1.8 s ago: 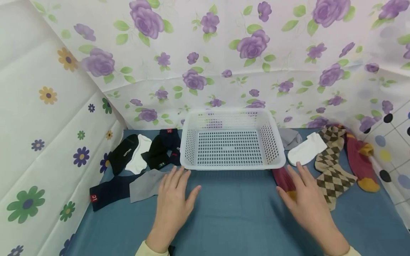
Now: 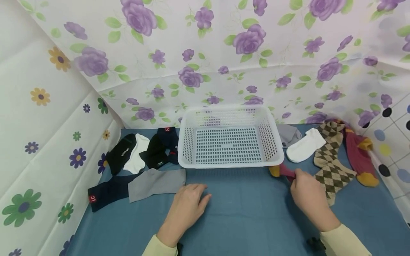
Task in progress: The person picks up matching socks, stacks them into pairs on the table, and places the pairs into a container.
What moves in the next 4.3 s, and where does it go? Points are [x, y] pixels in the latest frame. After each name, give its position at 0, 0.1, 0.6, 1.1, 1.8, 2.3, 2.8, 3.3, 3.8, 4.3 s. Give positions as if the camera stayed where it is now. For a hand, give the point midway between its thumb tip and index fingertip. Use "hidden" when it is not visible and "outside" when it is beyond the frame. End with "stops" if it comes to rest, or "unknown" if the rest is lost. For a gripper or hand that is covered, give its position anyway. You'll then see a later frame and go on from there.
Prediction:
maroon sock with purple cuff and yellow heel: [286, 172] [287, 172] [275, 179] [246, 195] [239, 200] [238, 198] [242, 192] [243, 186] [244, 189] [243, 192]
left hand: [207, 190] [207, 190] [212, 188] [235, 192] [212, 183] [212, 189] [215, 191] [206, 187] [199, 185] [192, 178]
right hand: [290, 178] [294, 177] [285, 180] [259, 186] [263, 200] [264, 205] [265, 191] [270, 185] [282, 185] [283, 183]

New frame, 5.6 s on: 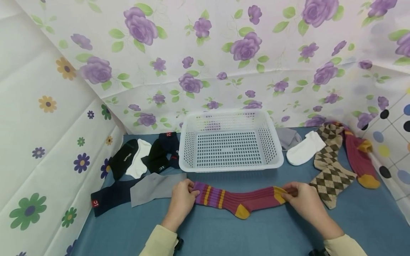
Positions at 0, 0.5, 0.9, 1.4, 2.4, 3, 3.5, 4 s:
maroon sock with purple cuff and yellow heel: [359, 158] [359, 158] [359, 158] [359, 158] [359, 158] [352, 148] [357, 149] hidden
left hand: [195, 186] [201, 185] [203, 190] [203, 191] [200, 190] stops
right hand: [278, 190] [268, 190] [268, 191] [270, 193] [346, 159] [351, 165] [363, 163] unknown

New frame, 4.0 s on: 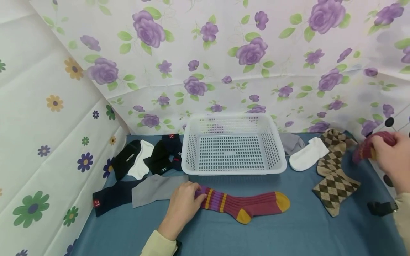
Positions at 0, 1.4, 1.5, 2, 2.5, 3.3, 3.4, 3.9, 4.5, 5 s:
maroon sock with purple cuff and yellow heel: hidden [262, 185] [267, 180] [261, 181] [248, 176] [243, 181] [243, 183] [240, 192] [244, 205] [245, 203]
left hand: [202, 191] [228, 191] [226, 192] [235, 189] [211, 176] [196, 169] [195, 170] [193, 174] [198, 185] [200, 187]

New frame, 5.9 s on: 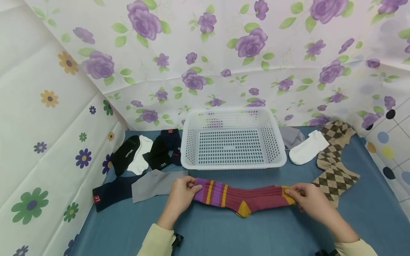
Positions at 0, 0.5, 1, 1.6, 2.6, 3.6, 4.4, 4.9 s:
left hand: [198, 182] [198, 181] [204, 179] [216, 192] [208, 188] [205, 189] stops
right hand: [281, 190] [277, 190] [264, 192] [264, 198] [273, 191] [274, 188] [275, 195] [277, 198]

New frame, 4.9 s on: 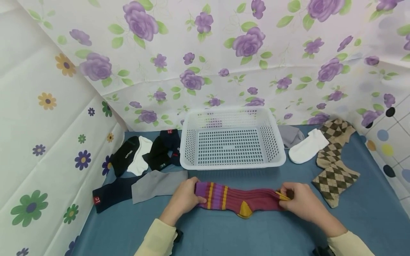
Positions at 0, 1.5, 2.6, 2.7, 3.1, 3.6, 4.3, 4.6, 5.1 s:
maroon sock with purple cuff and yellow heel: [245, 199] [240, 188] [237, 142] [236, 140] [235, 141] [234, 142] [234, 145] stops
left hand: [202, 190] [192, 172] [190, 131] [190, 129] [195, 130] [198, 131] [198, 135] stops
right hand: [277, 198] [276, 183] [273, 132] [270, 130] [263, 129] [258, 130] stops

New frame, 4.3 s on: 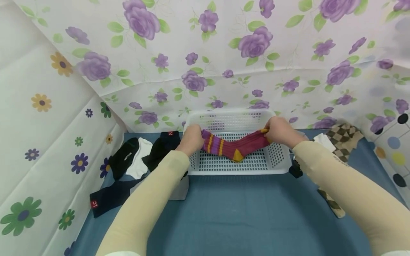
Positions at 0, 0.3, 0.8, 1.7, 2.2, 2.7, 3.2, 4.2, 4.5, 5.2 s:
brown argyle sock: [332, 203] [332, 203] [332, 203] [332, 203] [332, 203] [332, 203] [332, 203] [332, 203] [346, 204] hidden
left hand: [199, 138] [200, 138] [202, 136] [201, 134] [204, 118] [197, 135] [202, 170] [217, 195] stops
right hand: [261, 134] [261, 134] [261, 134] [259, 132] [259, 122] [279, 132] [289, 174] [313, 172] [334, 170] unknown

